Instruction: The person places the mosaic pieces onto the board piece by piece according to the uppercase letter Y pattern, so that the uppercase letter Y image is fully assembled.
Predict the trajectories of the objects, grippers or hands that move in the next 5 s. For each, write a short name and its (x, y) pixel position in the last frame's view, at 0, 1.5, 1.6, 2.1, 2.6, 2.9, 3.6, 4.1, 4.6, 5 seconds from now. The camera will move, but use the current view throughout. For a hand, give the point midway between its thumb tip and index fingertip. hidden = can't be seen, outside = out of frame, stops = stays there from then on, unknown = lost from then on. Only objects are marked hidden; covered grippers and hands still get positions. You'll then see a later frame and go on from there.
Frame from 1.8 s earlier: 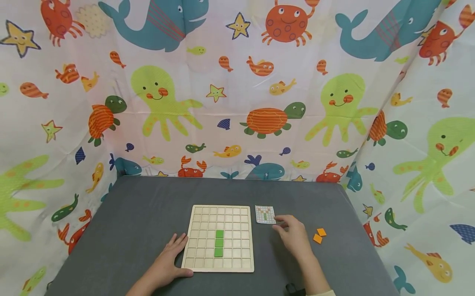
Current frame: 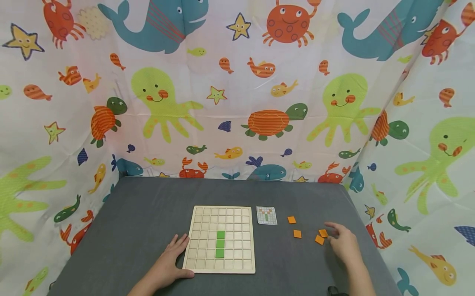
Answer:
orange square mosaic tile: (323, 233) (322, 229) (319, 227) (306, 221) (291, 220) (283, 218) (266, 218) (254, 218) (243, 217) (231, 215)
right hand: (327, 230) (321, 230) (320, 228) (307, 222) (292, 220) (284, 218) (267, 218) (255, 218) (244, 216) (232, 214)

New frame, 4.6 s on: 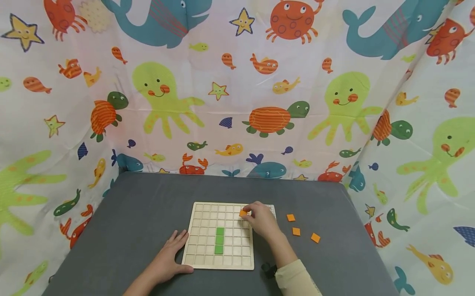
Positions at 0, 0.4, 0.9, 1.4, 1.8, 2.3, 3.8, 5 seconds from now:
orange square mosaic tile: (243, 214) (231, 212) (217, 211) (208, 212) (206, 213) stops
right hand: (244, 213) (232, 211) (218, 211) (210, 212) (207, 213) (207, 213) (232, 205) (264, 209)

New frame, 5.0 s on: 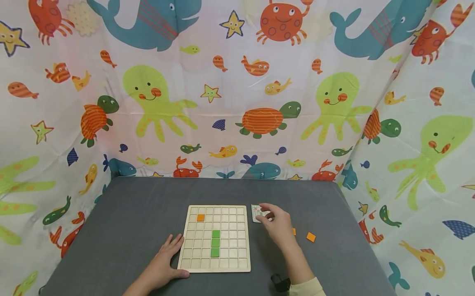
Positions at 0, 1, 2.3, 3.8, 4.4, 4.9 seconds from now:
orange square mosaic tile: (311, 237) (311, 237) (311, 237) (297, 226) (277, 220) (259, 218)
right hand: (259, 210) (290, 217) (315, 239) (297, 227) (277, 219) (260, 218)

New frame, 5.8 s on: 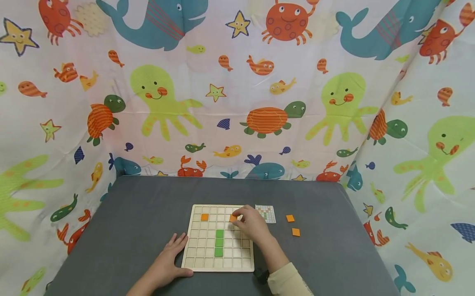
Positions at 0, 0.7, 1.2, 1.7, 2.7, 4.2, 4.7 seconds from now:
orange square mosaic tile: (233, 219) (218, 219) (213, 221) stops
right hand: (234, 219) (220, 219) (215, 222) (213, 225) (230, 212) (277, 217) (292, 223)

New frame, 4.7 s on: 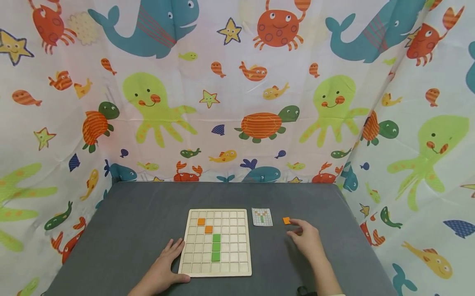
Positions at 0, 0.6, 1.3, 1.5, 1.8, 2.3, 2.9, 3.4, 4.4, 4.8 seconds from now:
orange square mosaic tile: hidden (291, 235) (282, 226) (277, 224) (267, 224) (252, 224) (234, 224) (225, 226) stops
right hand: (290, 226) (293, 236) (283, 226) (277, 224) (267, 223) (253, 224) (235, 224) (226, 226) (226, 225) (242, 218)

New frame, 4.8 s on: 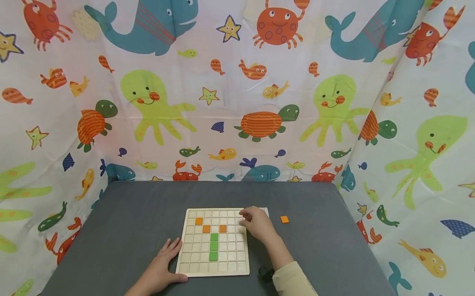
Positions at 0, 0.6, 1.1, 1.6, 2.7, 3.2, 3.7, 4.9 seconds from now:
orange square mosaic tile: (284, 219) (284, 219) (284, 219) (284, 219) (269, 214) (260, 213) (254, 214) (233, 218)
right hand: (242, 217) (263, 214) (277, 214) (285, 218) (269, 213) (260, 212) (254, 213) (234, 217)

